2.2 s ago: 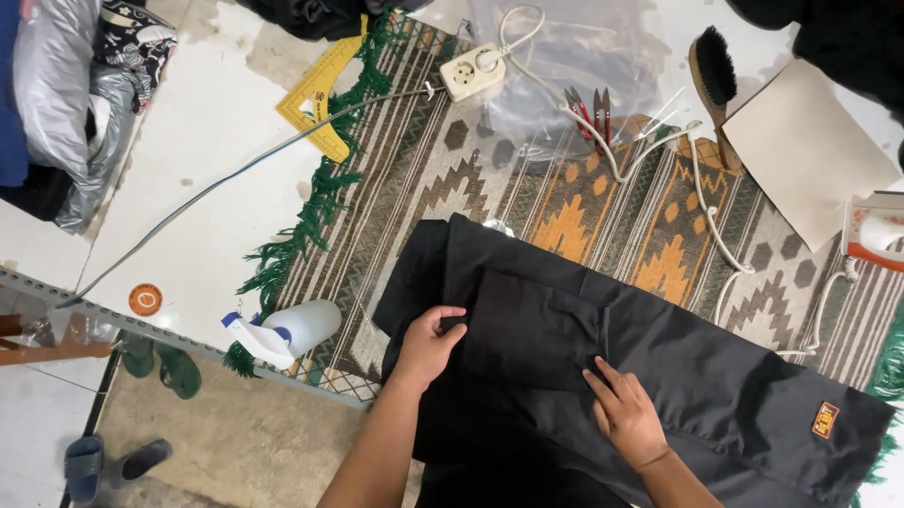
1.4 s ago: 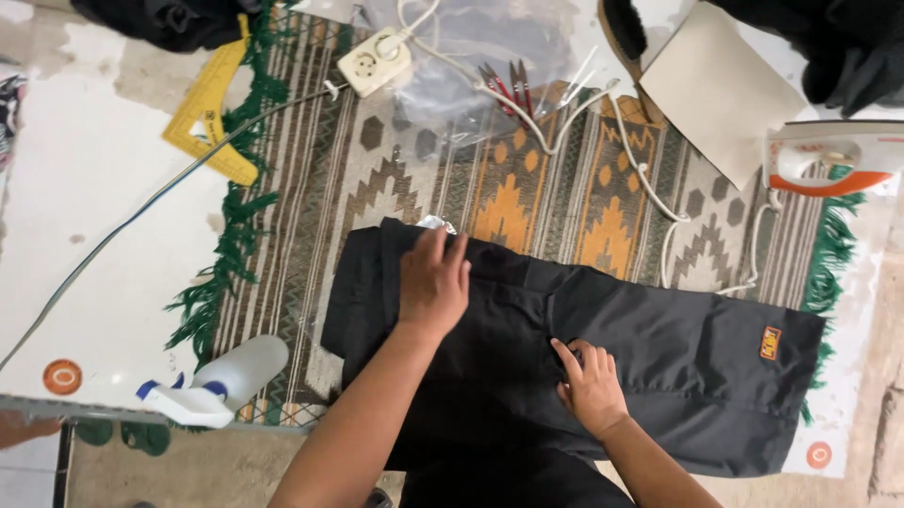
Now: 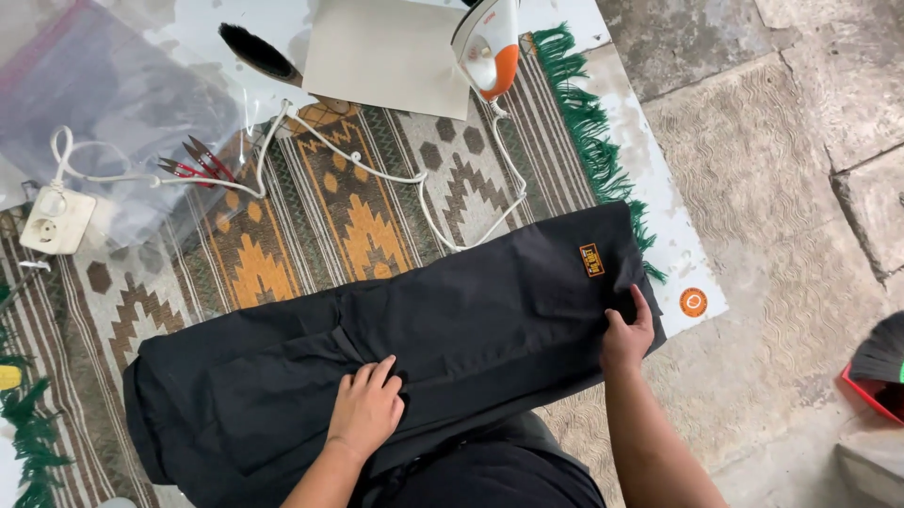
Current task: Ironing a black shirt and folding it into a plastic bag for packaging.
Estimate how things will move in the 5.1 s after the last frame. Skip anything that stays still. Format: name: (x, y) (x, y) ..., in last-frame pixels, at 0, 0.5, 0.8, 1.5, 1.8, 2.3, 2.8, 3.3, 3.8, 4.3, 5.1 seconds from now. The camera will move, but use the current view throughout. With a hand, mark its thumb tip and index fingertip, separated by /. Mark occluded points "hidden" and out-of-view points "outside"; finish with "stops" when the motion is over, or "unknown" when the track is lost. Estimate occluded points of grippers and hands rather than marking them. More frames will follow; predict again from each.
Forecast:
black shirt with orange patches: (403, 360) (399, 356) (399, 346) (429, 325) (422, 332) (418, 343) (420, 346) (414, 343) (399, 350) (367, 356) (354, 351)
left hand: (398, 396)/(396, 385) (387, 298)/(378, 277) (379, 286)/(374, 282) (444, 263)/(436, 242) (490, 305)/(482, 260) (374, 281)/(368, 270) (361, 287)/(350, 286) (331, 334)/(306, 299) (245, 333)/(210, 312) (182, 329)/(179, 317) (192, 345)/(186, 351)
right hand: (611, 310)/(631, 287) (629, 299)/(661, 284) (569, 228)/(569, 209) (554, 222)/(564, 200) (565, 242)/(575, 210) (484, 254)/(480, 239) (412, 269)/(423, 259) (390, 320)/(381, 281) (328, 321)/(312, 286) (289, 300)/(294, 284) (255, 368)/(232, 339)

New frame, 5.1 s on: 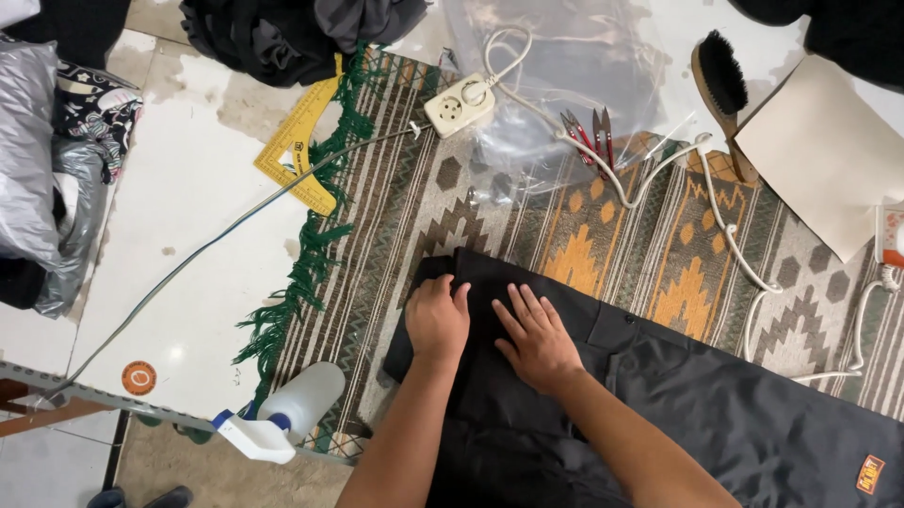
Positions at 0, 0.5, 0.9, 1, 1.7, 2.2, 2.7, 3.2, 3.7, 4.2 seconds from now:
black shirt with orange patches: (629, 409) (635, 423) (641, 430) (644, 426) (647, 438) (648, 462) (613, 438) (578, 441) (614, 410) (622, 417)
left hand: (463, 282)/(451, 282) (450, 368)/(439, 360) (457, 372)/(447, 372) (454, 375)/(445, 373) (416, 454)/(399, 457) (429, 475)/(426, 468) (405, 475)/(426, 466) (425, 415)/(422, 404) (421, 397)/(416, 388) (417, 399)/(414, 394)
right hand: (499, 340)/(496, 301) (526, 374)/(531, 334) (571, 394)/(580, 369) (583, 398)/(596, 370) (590, 476)/(587, 465) (501, 502)/(504, 483) (512, 480)/(511, 467) (500, 444)/(529, 375) (589, 446)/(580, 423) (657, 333)/(655, 321)

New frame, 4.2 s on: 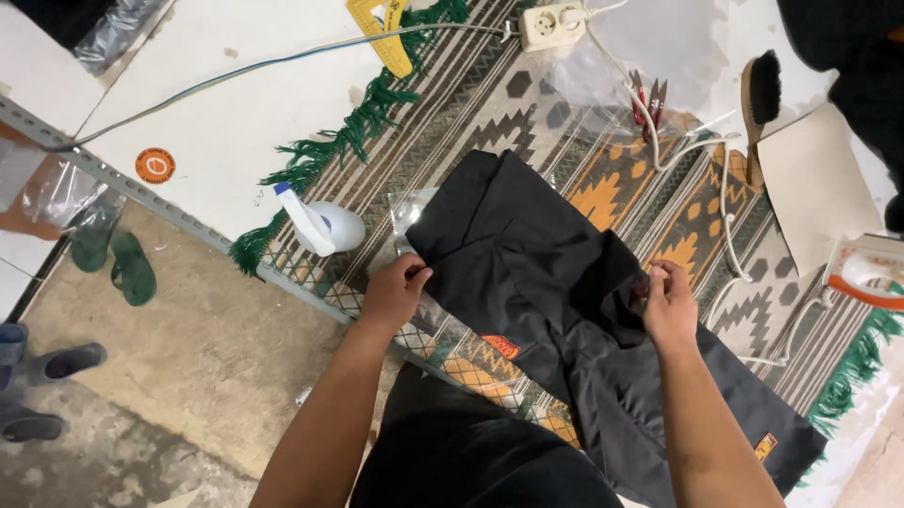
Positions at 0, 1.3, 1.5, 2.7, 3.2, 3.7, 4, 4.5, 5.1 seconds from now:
black shirt with orange patches: (607, 332) (631, 355) (645, 368) (697, 406) (742, 438) (685, 392) (666, 377) (668, 377) (650, 369)
left hand: (430, 271)/(425, 270) (600, 436)/(611, 433) (621, 433)/(617, 427) outside outside (754, 439)/(733, 407) (681, 412)/(671, 381) (745, 389)/(728, 368) (736, 379)/(717, 362)
right hand: (655, 275)/(653, 268) (592, 448)/(633, 433) (624, 500)/(662, 488) outside outside (735, 497)/(734, 498) (741, 490)/(734, 484) (735, 495)/(726, 493) (723, 491)/(717, 491)

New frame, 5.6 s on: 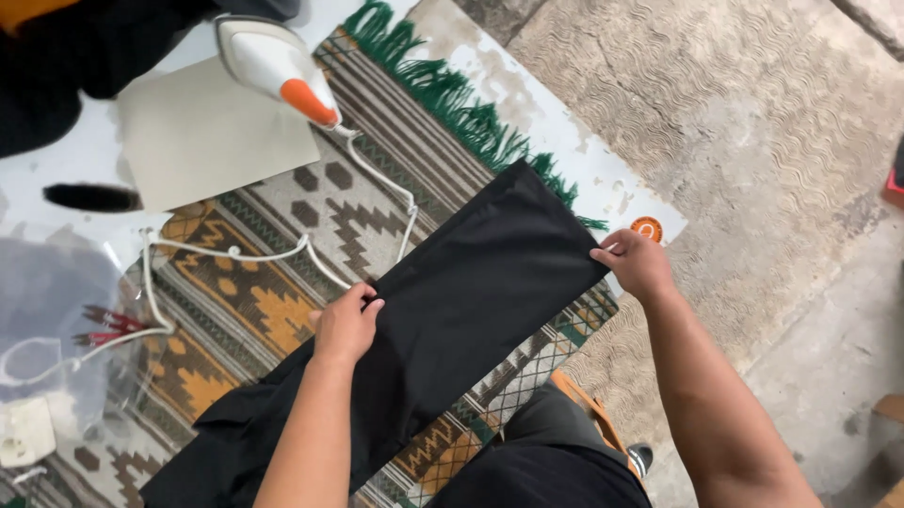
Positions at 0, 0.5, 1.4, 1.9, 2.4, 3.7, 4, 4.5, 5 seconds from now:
black shirt with orange patches: (381, 367) (371, 378) (320, 429) (285, 471) (284, 491) (302, 453) (302, 451) (295, 460) (306, 449)
left hand: (378, 304)/(373, 298) (337, 448)/(328, 431) outside outside outside outside outside outside outside/(318, 507)
right hand: (594, 256)/(605, 247) (457, 341)/(446, 305) outside outside outside (270, 467)/(259, 452) (259, 462)/(256, 447) (259, 477)/(253, 466) (280, 418)/(252, 378)

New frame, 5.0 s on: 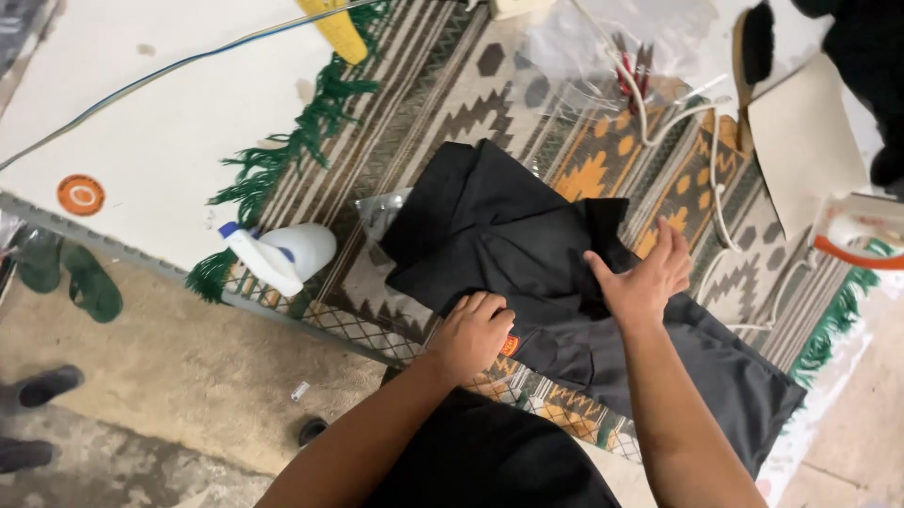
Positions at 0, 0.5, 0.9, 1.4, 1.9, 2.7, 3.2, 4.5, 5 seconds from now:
black shirt with orange patches: (586, 303) (604, 320) (608, 318) (606, 320) (608, 321) (605, 329) (582, 314) (639, 334) (644, 334)
left hand: (507, 319)/(507, 321) (514, 331)/(519, 311) (532, 227)/(524, 194) (516, 215)/(507, 208) (503, 313)/(499, 269) (442, 290)/(433, 241) (547, 358)/(554, 308) (693, 422)/(709, 396) (714, 438)/(742, 420)
right hand: (585, 260)/(639, 234) (637, 224)/(648, 207) (619, 255)/(666, 213) (587, 293)/(599, 290) (543, 343)/(569, 308) (585, 368)/(614, 339) (635, 376)/(659, 354) (766, 394)/(775, 387) (751, 430)/(741, 428)

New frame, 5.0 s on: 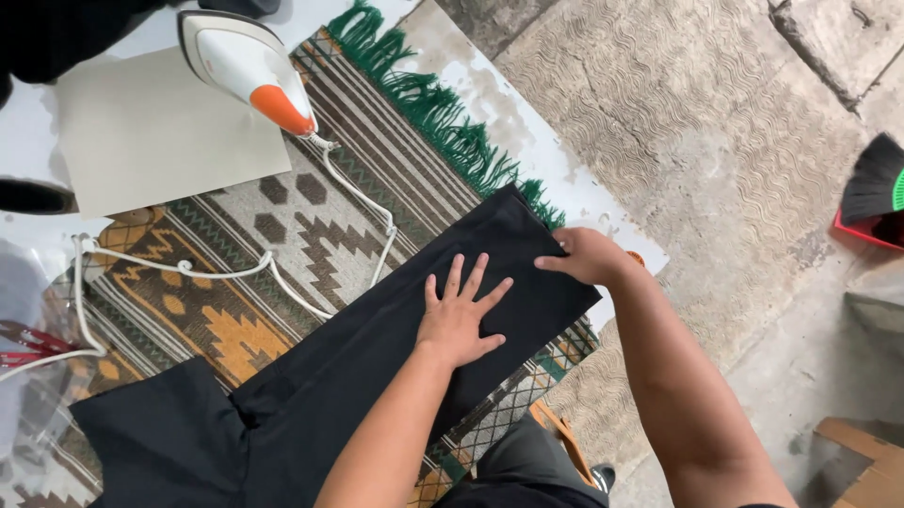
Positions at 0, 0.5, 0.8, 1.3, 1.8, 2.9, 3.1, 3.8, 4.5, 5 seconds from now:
black shirt with orange patches: (311, 423) (339, 413) (346, 405) (336, 416) (311, 404) (219, 501) (275, 455) (276, 456) (323, 408) (329, 416)
left hand: (503, 338)/(509, 280) (448, 349)/(449, 312) (338, 458)/(305, 429) outside outside/(195, 501) outside outside outside (279, 495)/(239, 466) (334, 440)/(298, 409)
right hand: (536, 261)/(548, 250) (564, 266)/(578, 245) (430, 368)/(413, 337) (388, 307)/(388, 277) (224, 347)/(258, 310) outside outside/(257, 493) (315, 462)/(278, 445) (335, 351)/(358, 329) (465, 265)/(462, 235)

